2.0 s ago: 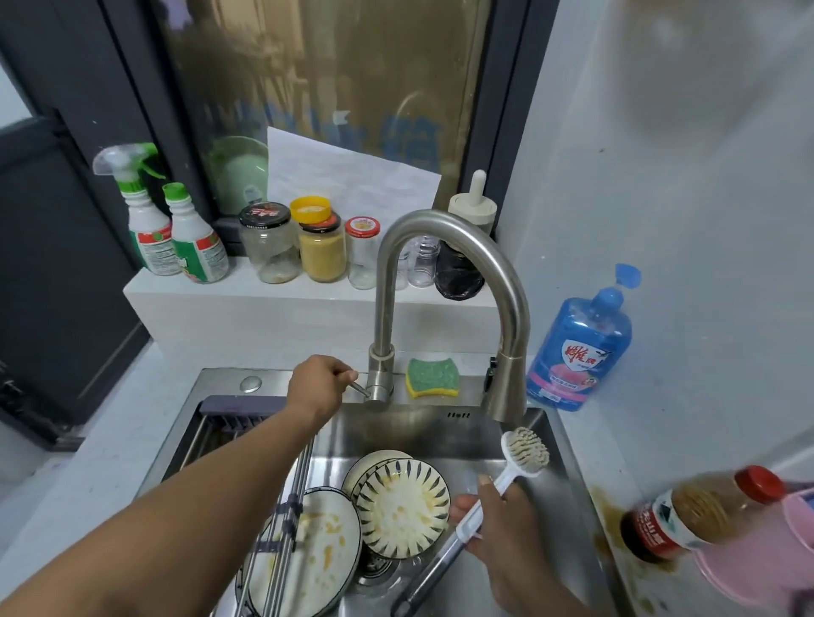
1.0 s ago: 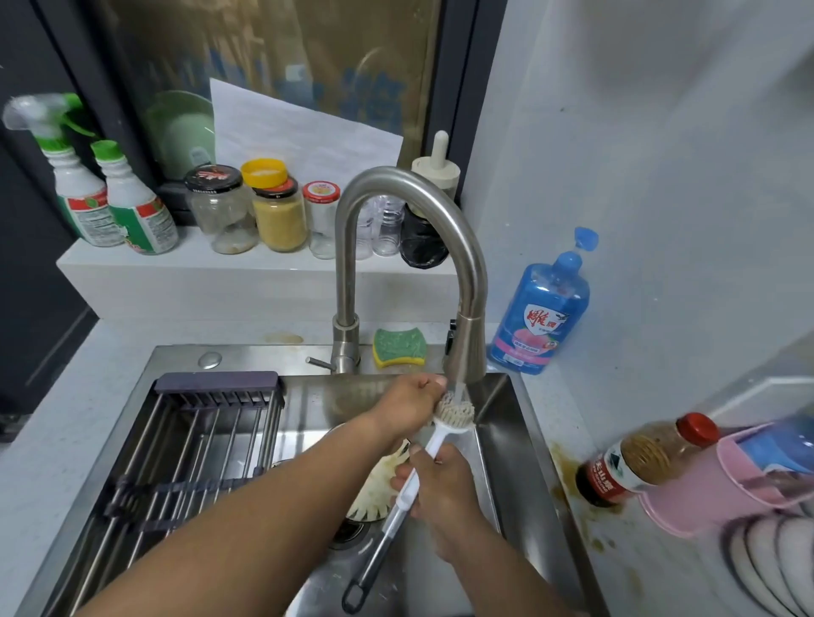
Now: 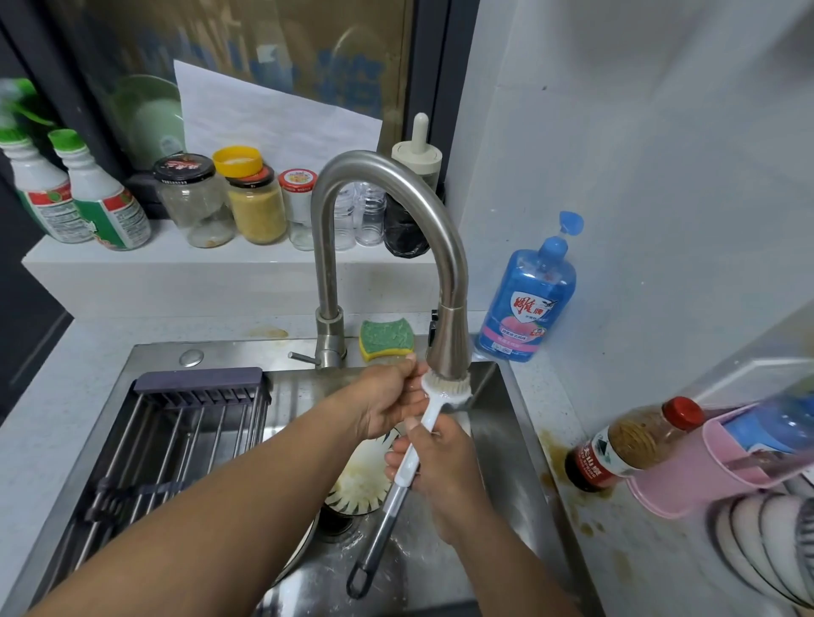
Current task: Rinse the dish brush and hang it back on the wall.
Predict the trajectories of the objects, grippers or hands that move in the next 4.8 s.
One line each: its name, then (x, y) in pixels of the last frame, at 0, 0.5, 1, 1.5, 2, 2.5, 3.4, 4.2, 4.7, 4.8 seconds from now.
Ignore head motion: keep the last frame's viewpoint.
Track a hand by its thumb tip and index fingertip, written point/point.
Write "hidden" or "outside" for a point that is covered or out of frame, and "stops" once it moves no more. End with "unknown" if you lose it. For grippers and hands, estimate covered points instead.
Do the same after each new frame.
white dish brush with gray handle: (410, 468) (406, 482) (393, 482) (390, 489) (401, 473) (386, 456) (402, 474) (428, 435) (454, 417) (454, 411)
left hand: (415, 360)/(424, 376) (452, 366)/(456, 375) (426, 342)/(437, 376) (454, 378)/(455, 377) (452, 374)/(450, 400) (424, 369)/(429, 420) (427, 379)/(435, 363) (451, 393)/(452, 361) (408, 348)/(412, 355) (390, 348)/(406, 363)
right hand: (407, 421)/(401, 424) (400, 431)/(398, 438) (392, 424)/(382, 421) (396, 423)/(400, 414) (400, 421)/(380, 428) (398, 397)/(380, 414) (420, 408)/(397, 412) (431, 412)/(416, 417) (445, 420)/(441, 413) (443, 411)/(441, 410)

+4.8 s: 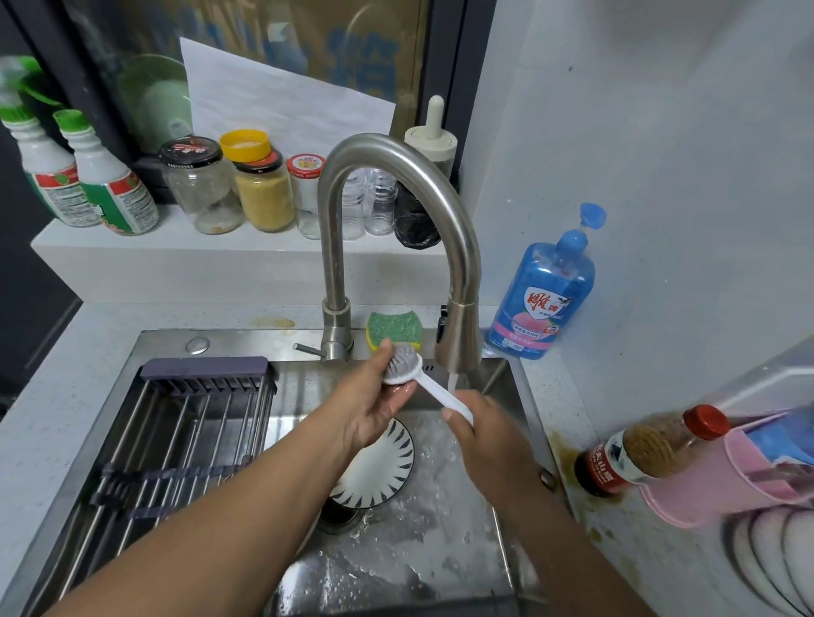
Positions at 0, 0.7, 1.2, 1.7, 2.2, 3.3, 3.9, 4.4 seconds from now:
white dish brush with gray handle: (460, 410) (436, 420) (438, 407) (403, 486) (384, 450) (401, 473) (397, 500) (371, 450)
left hand: (397, 343)/(412, 359) (405, 402)/(411, 410) (418, 401)/(417, 399) (362, 412)/(374, 396) (367, 528)/(402, 450) (337, 499)/(362, 449) (317, 482)/(333, 442) (382, 506)/(396, 455)
right hand: (449, 409)/(448, 408) (432, 401)/(413, 406) (437, 393)/(427, 394) (397, 475)/(394, 459) (389, 443)/(368, 440) (394, 458)/(392, 455) (400, 505)/(395, 487) (374, 445)/(351, 443)

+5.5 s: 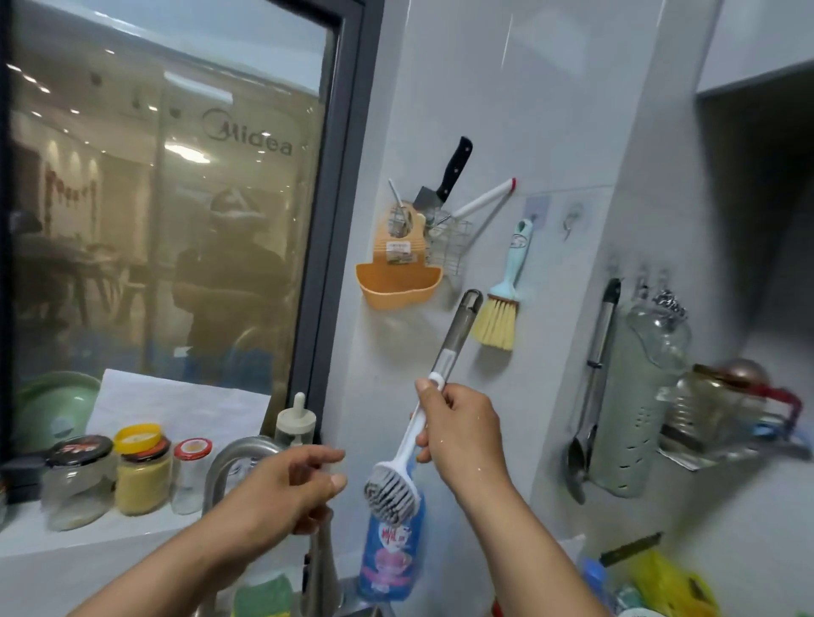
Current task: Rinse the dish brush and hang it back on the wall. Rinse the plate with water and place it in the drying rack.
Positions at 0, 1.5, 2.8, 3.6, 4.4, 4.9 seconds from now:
white dish brush with gray handle: (426, 401) (514, 313) hidden hidden hidden hidden
left hand: (342, 480)/(344, 458) (496, 362)/(487, 339) outside outside outside outside
right hand: (427, 379)/(419, 415) (519, 294)/(520, 312) outside outside outside outside

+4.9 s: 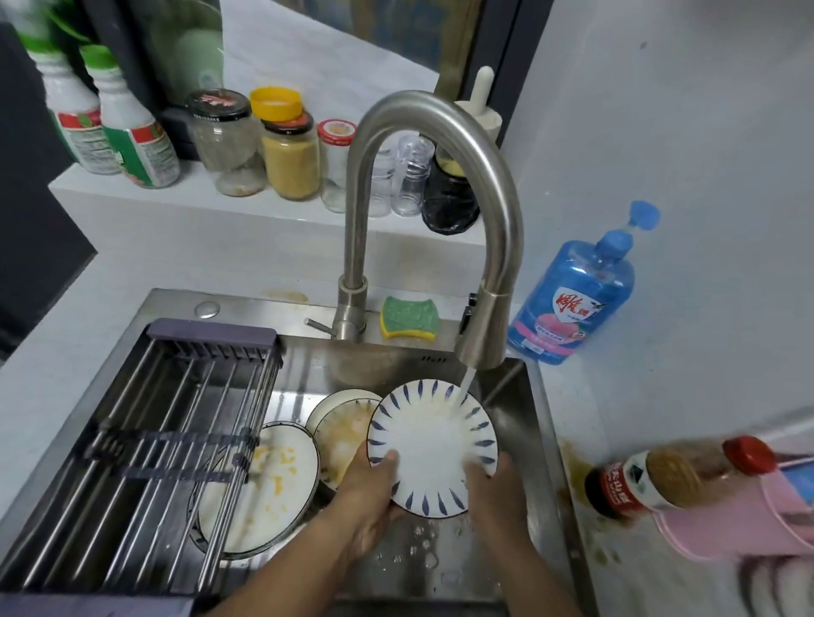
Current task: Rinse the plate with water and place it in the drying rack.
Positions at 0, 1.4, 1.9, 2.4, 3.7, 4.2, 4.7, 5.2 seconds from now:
small white plate with blue rim strokes: (431, 447) (430, 445) (444, 441) (443, 438) (442, 422) (439, 425) (444, 452) (445, 458)
left hand: (396, 454)/(401, 435) (383, 405)/(404, 419) (393, 401)/(419, 432) (425, 467)/(423, 429) (450, 386)/(429, 352) (436, 431)/(439, 418) (428, 419)/(442, 414) (411, 441)/(424, 426)
right hand: (473, 462)/(473, 446) (447, 476)/(452, 442) (432, 485)/(422, 459) (452, 378)/(459, 392) (493, 369)/(470, 400) (496, 401)/(475, 411) (418, 383)/(419, 373) (469, 373)/(471, 409)

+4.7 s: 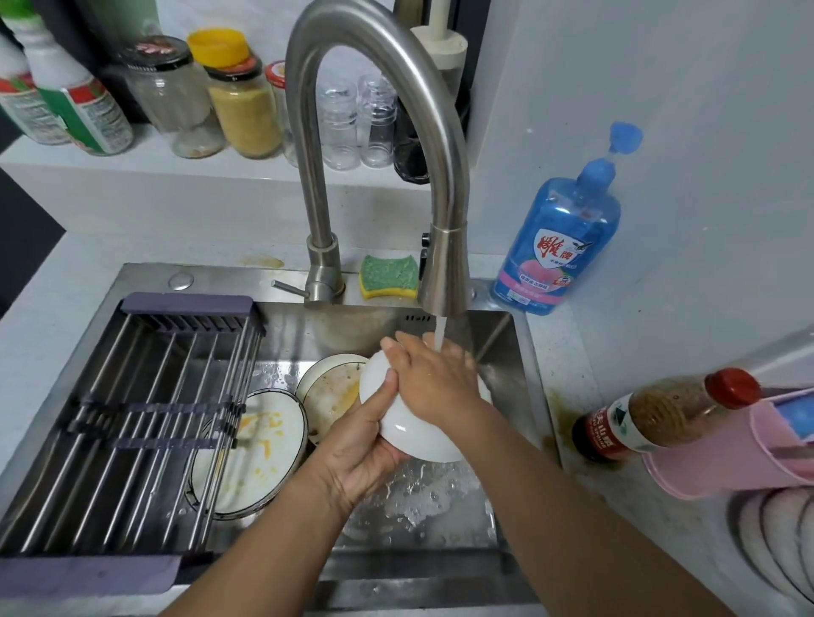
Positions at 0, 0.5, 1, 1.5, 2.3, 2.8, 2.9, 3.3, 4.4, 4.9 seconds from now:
small white plate with blue rim strokes: (424, 407) (423, 413) (421, 396) (414, 380) (394, 390) (386, 409) (384, 411) (393, 382) (406, 410) (396, 402)
left hand: (401, 374)/(420, 369) (384, 397)/(401, 382) (413, 308)/(393, 333) (345, 391)/(386, 393) (358, 342)/(409, 380) (354, 380)/(355, 383) (355, 378)/(355, 382) (413, 432)/(407, 407) (364, 363)/(381, 371) (346, 378)/(369, 388)
right hand: (393, 340)/(398, 331) (446, 327)/(452, 364) (429, 328)/(431, 360) (466, 345)/(441, 365) (374, 424)/(365, 390) (424, 422)/(434, 381) (435, 403)/(452, 364) (436, 395)/(431, 389) (414, 373)/(423, 349) (426, 407)/(416, 416)

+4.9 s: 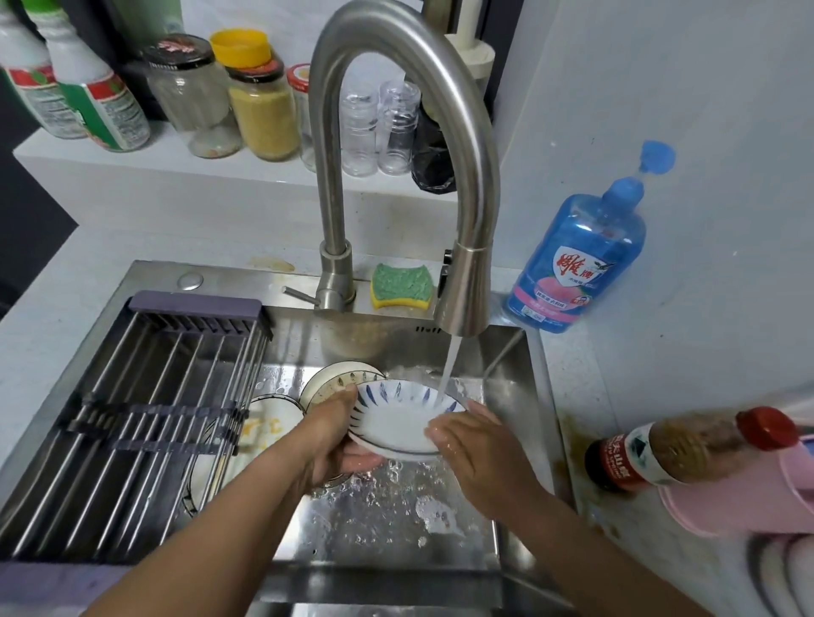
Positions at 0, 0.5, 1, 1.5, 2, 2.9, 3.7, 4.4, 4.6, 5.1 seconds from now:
small white plate with blue rim strokes: (404, 419) (425, 404) (415, 411) (439, 409) (419, 397) (397, 393) (290, 383) (137, 357) (110, 356) (109, 370)
left hand: (353, 390)/(376, 402) (377, 369)/(381, 417) (408, 366)/(374, 371) (429, 345)/(413, 340) (414, 390)/(425, 384) (393, 406)/(388, 373) (261, 418)/(234, 357) (129, 400)/(88, 394) (122, 396)/(86, 399) (132, 398)/(105, 414)
right hand: (436, 428)/(425, 434) (460, 340)/(455, 363) (451, 339)/(445, 379) (445, 355)/(448, 382) (465, 365)/(452, 375) (455, 357)/(433, 379) (336, 399)/(351, 368) (189, 337)/(190, 291) (150, 327)/(145, 287) (123, 341)/(113, 308)

